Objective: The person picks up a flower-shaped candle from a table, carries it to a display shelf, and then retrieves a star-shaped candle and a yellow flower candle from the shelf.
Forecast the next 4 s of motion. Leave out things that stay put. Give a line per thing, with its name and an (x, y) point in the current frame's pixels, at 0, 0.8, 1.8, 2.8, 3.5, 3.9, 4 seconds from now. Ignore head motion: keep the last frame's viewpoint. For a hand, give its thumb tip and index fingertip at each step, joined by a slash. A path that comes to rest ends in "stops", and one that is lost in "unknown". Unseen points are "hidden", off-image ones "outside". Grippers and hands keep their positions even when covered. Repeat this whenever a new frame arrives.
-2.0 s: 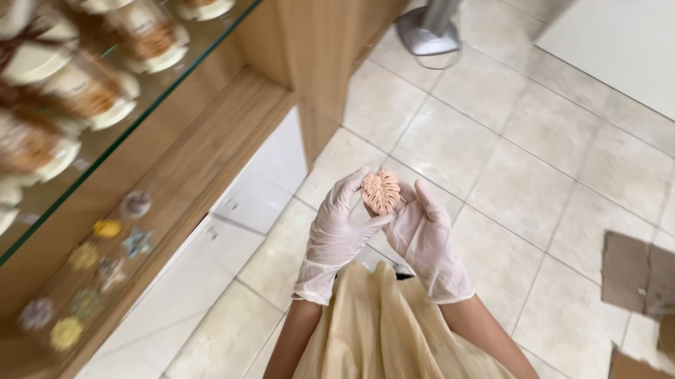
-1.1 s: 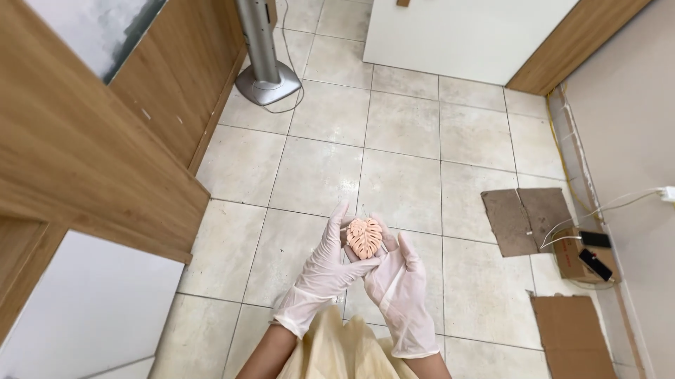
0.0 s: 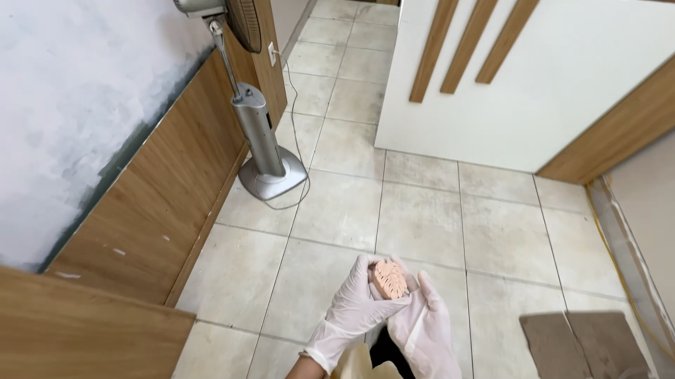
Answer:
peach leaf-shaped candle: (389, 279) (381, 152) (323, 42) outside outside outside outside
left hand: (408, 301)/(384, 266) (396, 164)/(370, 136) (334, 50)/(317, 34) outside outside outside outside
right hand: (421, 274)/(390, 258) (408, 140)/(383, 136) (343, 34)/(324, 38) outside outside outside outside

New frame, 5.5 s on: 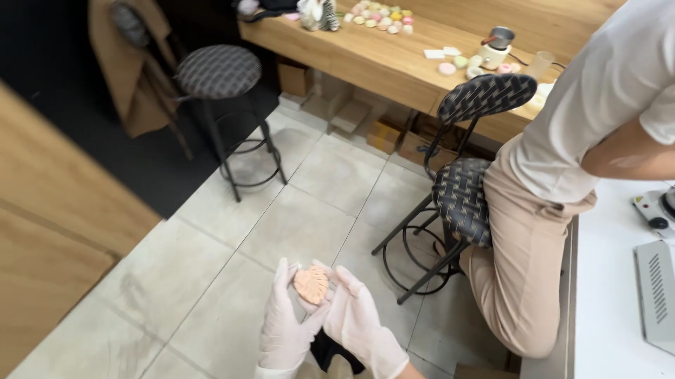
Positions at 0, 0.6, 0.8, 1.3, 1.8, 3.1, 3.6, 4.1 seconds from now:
peach leaf-shaped candle: (311, 284) (352, 143) (369, 122) (387, 81) (398, 82) (461, 76) (459, 83) (457, 57)
left hand: (328, 306)/(283, 262) (360, 151)/(332, 117) (374, 128)/(354, 102) (386, 87)/(381, 59) (392, 78)/(389, 53) (419, 71)/(419, 63) (414, 68)/(416, 59) (418, 45)/(418, 42)
right hand: (340, 269)/(313, 263) (369, 136)/(354, 136) (385, 116)/(374, 118) (397, 78)/(390, 82) (404, 82)/(399, 85) (464, 76)/(465, 79) (462, 82)/(462, 86) (465, 59)/(460, 61)

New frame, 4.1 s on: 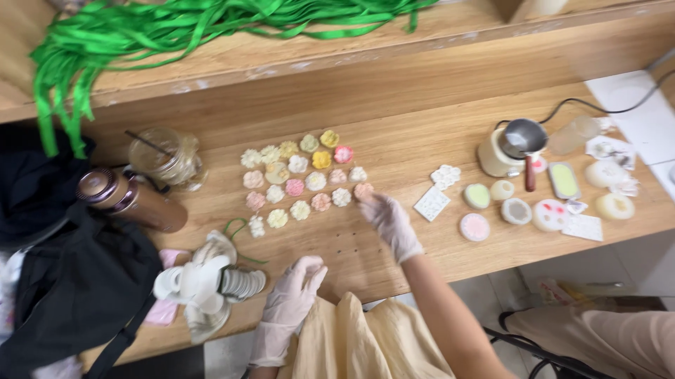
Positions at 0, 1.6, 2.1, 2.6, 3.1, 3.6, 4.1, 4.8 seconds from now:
left hand: (324, 275)/(316, 260) (260, 353)/(209, 372) outside unknown
right hand: (382, 194)/(372, 192) (276, 350)/(228, 373) outside outside unknown

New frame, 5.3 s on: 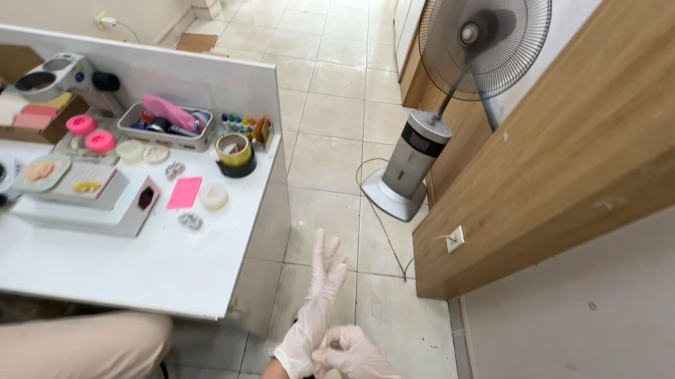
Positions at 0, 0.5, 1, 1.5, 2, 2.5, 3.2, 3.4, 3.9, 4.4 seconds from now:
left hand: (341, 264)/(321, 229) (287, 169)/(289, 152) (281, 119)/(290, 120) (295, 55)/(304, 60) (272, 15)/(284, 24) outside outside outside outside outside
right hand: (316, 349)/(317, 351) (274, 248)/(274, 247) (339, 138)/(327, 136) (347, 62)/(335, 59) (323, 19)/(312, 20) outside outside outside outside outside

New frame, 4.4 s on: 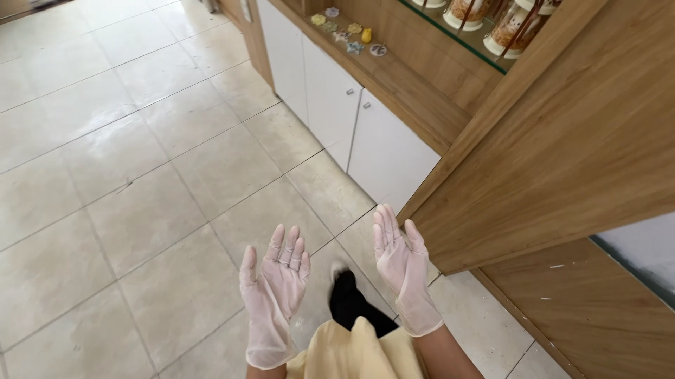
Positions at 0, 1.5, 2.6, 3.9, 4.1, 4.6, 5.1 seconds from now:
blue star-shaped candle: (354, 47) (354, 47) (367, 61) (294, 83) (274, 104) (229, 173) (239, 228)
left hand: (249, 247)/(280, 228) (364, 74)/(379, 52) (359, 76)/(371, 60) (280, 104)/(323, 94) (265, 123)/(314, 118) (225, 177)/(289, 191) (229, 214)/(297, 244)
right hand: (406, 223)/(387, 208) (407, 70)/(404, 62) (359, 78)/(363, 72) (294, 115)/(314, 107) (272, 136)/(295, 131) (224, 207)/(255, 203) (231, 261)/(265, 264)

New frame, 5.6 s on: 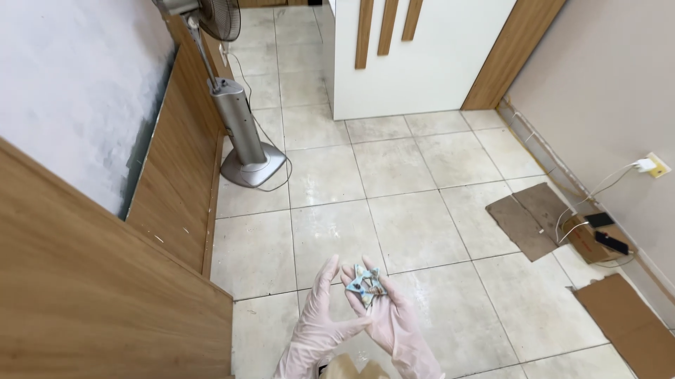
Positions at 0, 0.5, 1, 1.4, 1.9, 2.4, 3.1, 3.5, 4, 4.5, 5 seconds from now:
blue star-shaped candle: (366, 284) (346, 209) (359, 119) (347, 78) (310, 20) outside outside outside outside outside outside
left hand: (371, 325)/(332, 255) (354, 237)/(329, 193) (369, 135)/(343, 106) (357, 88)/(335, 70) (319, 29)/(302, 13) outside outside outside outside outside outside
right hand: (384, 276)/(363, 259) (366, 199)/(341, 194) (374, 105)/(353, 105) (361, 67)/(344, 66) (324, 9)/(309, 12) outside outside outside outside outside outside

